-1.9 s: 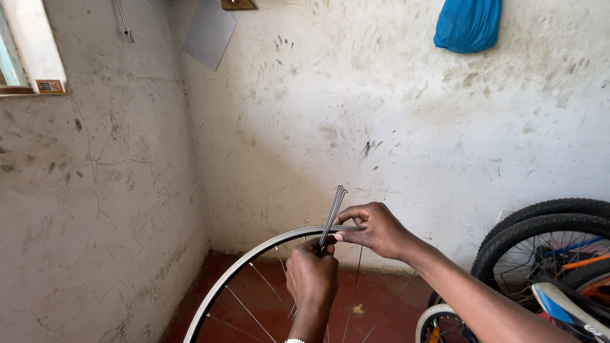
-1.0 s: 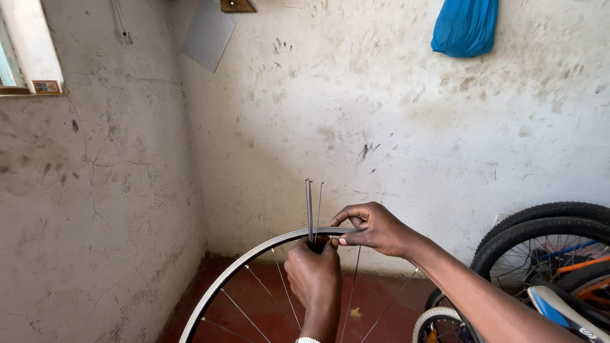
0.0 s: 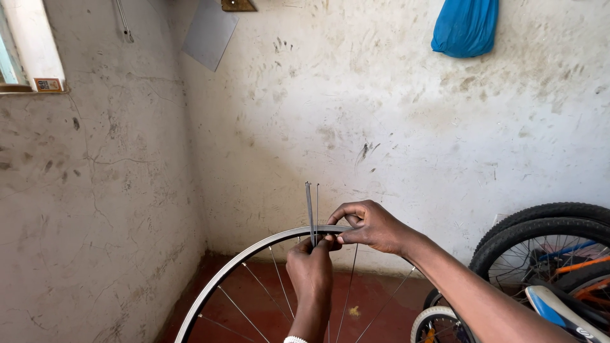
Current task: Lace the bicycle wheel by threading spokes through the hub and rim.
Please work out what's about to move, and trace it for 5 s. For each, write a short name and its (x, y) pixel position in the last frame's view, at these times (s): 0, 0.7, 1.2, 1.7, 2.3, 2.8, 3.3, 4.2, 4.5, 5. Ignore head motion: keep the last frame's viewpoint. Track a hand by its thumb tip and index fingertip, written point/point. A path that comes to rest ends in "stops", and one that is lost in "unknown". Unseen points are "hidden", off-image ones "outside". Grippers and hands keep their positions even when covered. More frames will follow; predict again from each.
left hand: (328, 238)/(339, 240) (324, 239)/(328, 238) (325, 242)/(323, 239) (324, 237)/(335, 239) (326, 239)/(321, 239) (324, 240)/(321, 241) (326, 240)/(322, 242) (326, 241)/(321, 244) (324, 240)/(325, 239) (325, 240)/(318, 241)

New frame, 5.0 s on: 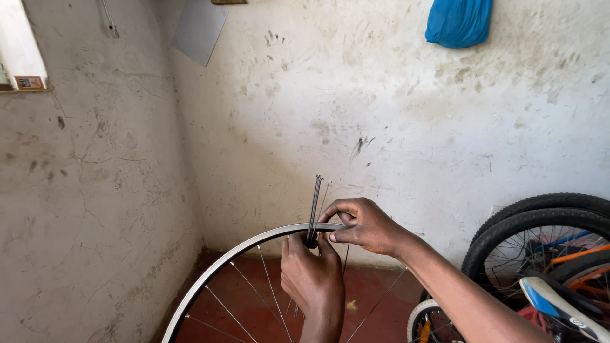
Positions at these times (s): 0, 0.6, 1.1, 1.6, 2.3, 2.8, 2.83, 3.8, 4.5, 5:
bicycle wheel with silver rim: (317, 300) (319, 299) (319, 299) (318, 297) (318, 299) (319, 301) (319, 301) (327, 291) (332, 296) (334, 296)
bundle of metal spokes: (313, 223) (301, 226) (298, 226) (303, 225) (303, 227) (300, 226) (298, 226) (322, 202) (331, 208) (331, 209)
left hand: (321, 237)/(314, 239) (317, 238)/(324, 240) (321, 235)/(326, 238) (321, 240)/(317, 239) (320, 239)/(320, 241) (317, 237)/(326, 241) (321, 237)/(328, 240) (327, 223)/(331, 219) (331, 222)/(322, 232) (332, 225)/(331, 232)
right hand: (332, 237)/(323, 227) (330, 237)/(323, 226) (330, 237)/(323, 226) (328, 238)/(322, 225) (329, 236)/(323, 226) (333, 238)/(326, 227) (330, 237)/(325, 227) (335, 229)/(332, 225) (336, 246)/(319, 247) (333, 241)/(332, 234)

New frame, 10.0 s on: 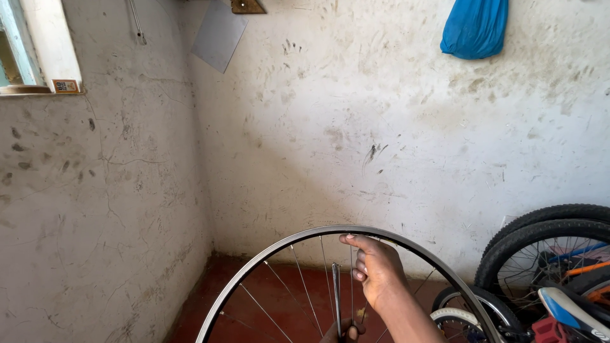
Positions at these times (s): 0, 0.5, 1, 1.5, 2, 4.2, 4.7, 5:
bicycle wheel with silver rim: (349, 303) (347, 304) (346, 304) (347, 304) (347, 305) hidden (343, 318) (351, 328)
bundle of metal spokes: hidden (336, 306) (334, 306) (338, 305) (337, 307) hidden (339, 296) (303, 318)
right hand: (346, 240)/(345, 239) (344, 238)/(348, 237) (349, 238)/(337, 235) (340, 237)/(347, 238) (343, 238)/(353, 240) (365, 295)/(355, 299) unknown

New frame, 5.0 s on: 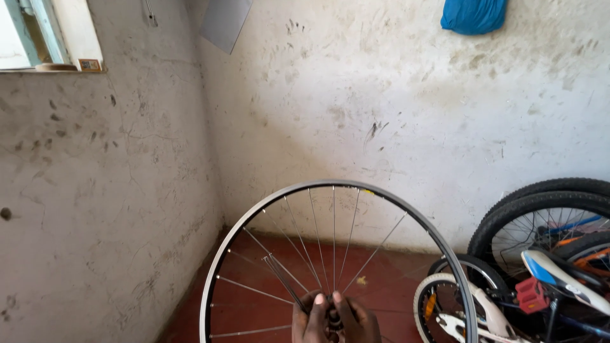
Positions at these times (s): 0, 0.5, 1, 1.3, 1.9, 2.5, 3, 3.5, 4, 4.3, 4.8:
bicycle wheel with silver rim: (335, 300) (329, 330) (332, 333) (329, 328) (323, 317) (321, 324) (325, 333) (329, 342) (327, 337) (328, 342) (329, 326)
bundle of metal spokes: (291, 291) (262, 333) (270, 342) outside (283, 299) (280, 292) (299, 291) (298, 306) (297, 296) (302, 291) (308, 277)
single metal spoke: hidden hidden hidden hidden hidden hidden hidden (311, 285) (371, 286) (359, 313) (379, 314)
left hand: (321, 300)/(324, 296) (256, 321)/(270, 319) (274, 336)/(299, 332) (272, 334)/(305, 315) (297, 307)/outside (299, 303)/(315, 333) (315, 304)/(322, 329) (308, 307)/(328, 336) (308, 304)/(321, 325) (307, 307)/(321, 328) (312, 295)/(322, 310)

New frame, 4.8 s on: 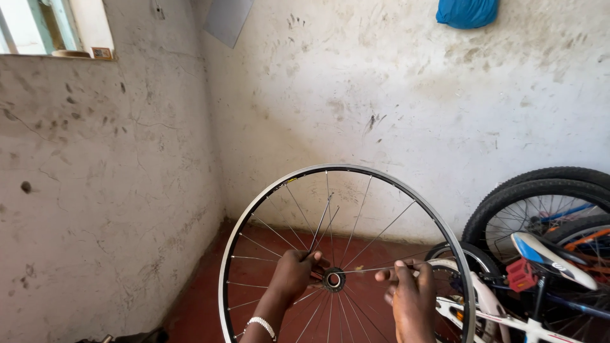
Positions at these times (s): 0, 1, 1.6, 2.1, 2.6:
right hand: (400, 265)/(401, 266) (384, 262)/(380, 263) (340, 298)/(333, 294) (339, 289)/(326, 324) (355, 269)/(325, 312)

